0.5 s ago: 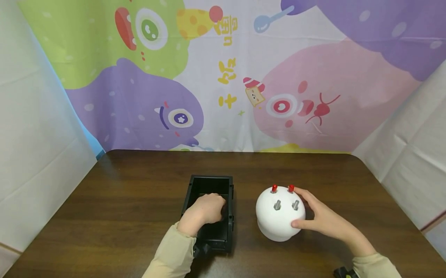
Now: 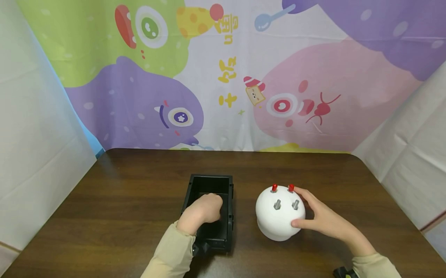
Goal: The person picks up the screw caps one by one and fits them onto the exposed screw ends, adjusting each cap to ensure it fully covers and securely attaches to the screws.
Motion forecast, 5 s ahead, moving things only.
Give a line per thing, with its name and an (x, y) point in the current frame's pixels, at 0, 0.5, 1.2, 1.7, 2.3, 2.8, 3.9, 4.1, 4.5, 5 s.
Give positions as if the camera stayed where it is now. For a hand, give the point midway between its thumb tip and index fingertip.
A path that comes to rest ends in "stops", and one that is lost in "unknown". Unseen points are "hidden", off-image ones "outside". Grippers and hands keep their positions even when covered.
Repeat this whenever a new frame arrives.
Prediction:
left hand: (216, 211) (214, 207) (213, 199) (214, 201) (215, 202) (214, 200) (217, 210) (217, 212) (216, 211) (217, 204)

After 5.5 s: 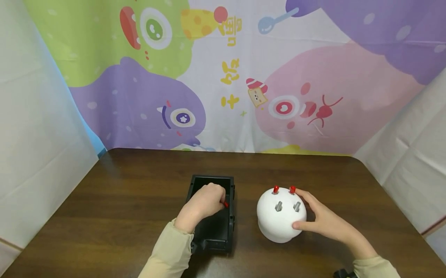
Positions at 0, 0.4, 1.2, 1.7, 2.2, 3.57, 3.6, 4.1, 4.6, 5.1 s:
red screw cap: hidden hidden (246, 189) (266, 188) (285, 191) (299, 200) stops
left hand: (220, 202) (225, 198) (246, 190) (265, 188) (284, 192) (293, 194) (293, 194) (295, 196) stops

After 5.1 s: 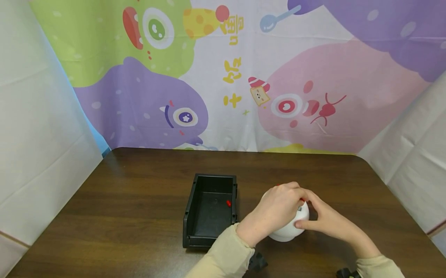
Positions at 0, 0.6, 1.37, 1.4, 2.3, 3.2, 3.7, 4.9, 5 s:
left hand: (298, 197) (297, 199) (297, 197) (297, 197) (295, 199) (270, 192) (245, 185) (232, 189) (232, 189)

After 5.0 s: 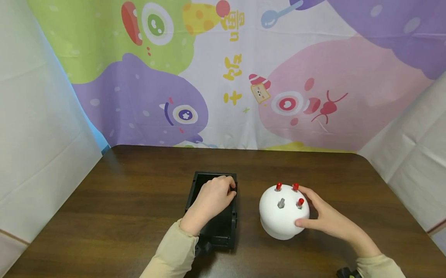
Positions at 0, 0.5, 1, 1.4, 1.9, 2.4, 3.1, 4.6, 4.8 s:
left hand: (232, 188) (227, 190) (227, 197) (228, 202) (227, 202) (224, 211) (218, 210) (219, 201) (223, 196)

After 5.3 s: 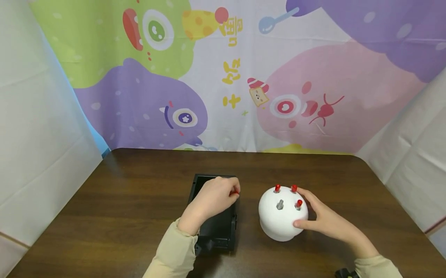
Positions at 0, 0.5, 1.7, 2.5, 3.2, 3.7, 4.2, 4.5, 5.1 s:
red screw cap: (235, 192) (251, 189) (279, 197) (281, 199) stops
left hand: (235, 192) (253, 191) (274, 194) (279, 196) (280, 197) (280, 197) (280, 194) (280, 195) (279, 198)

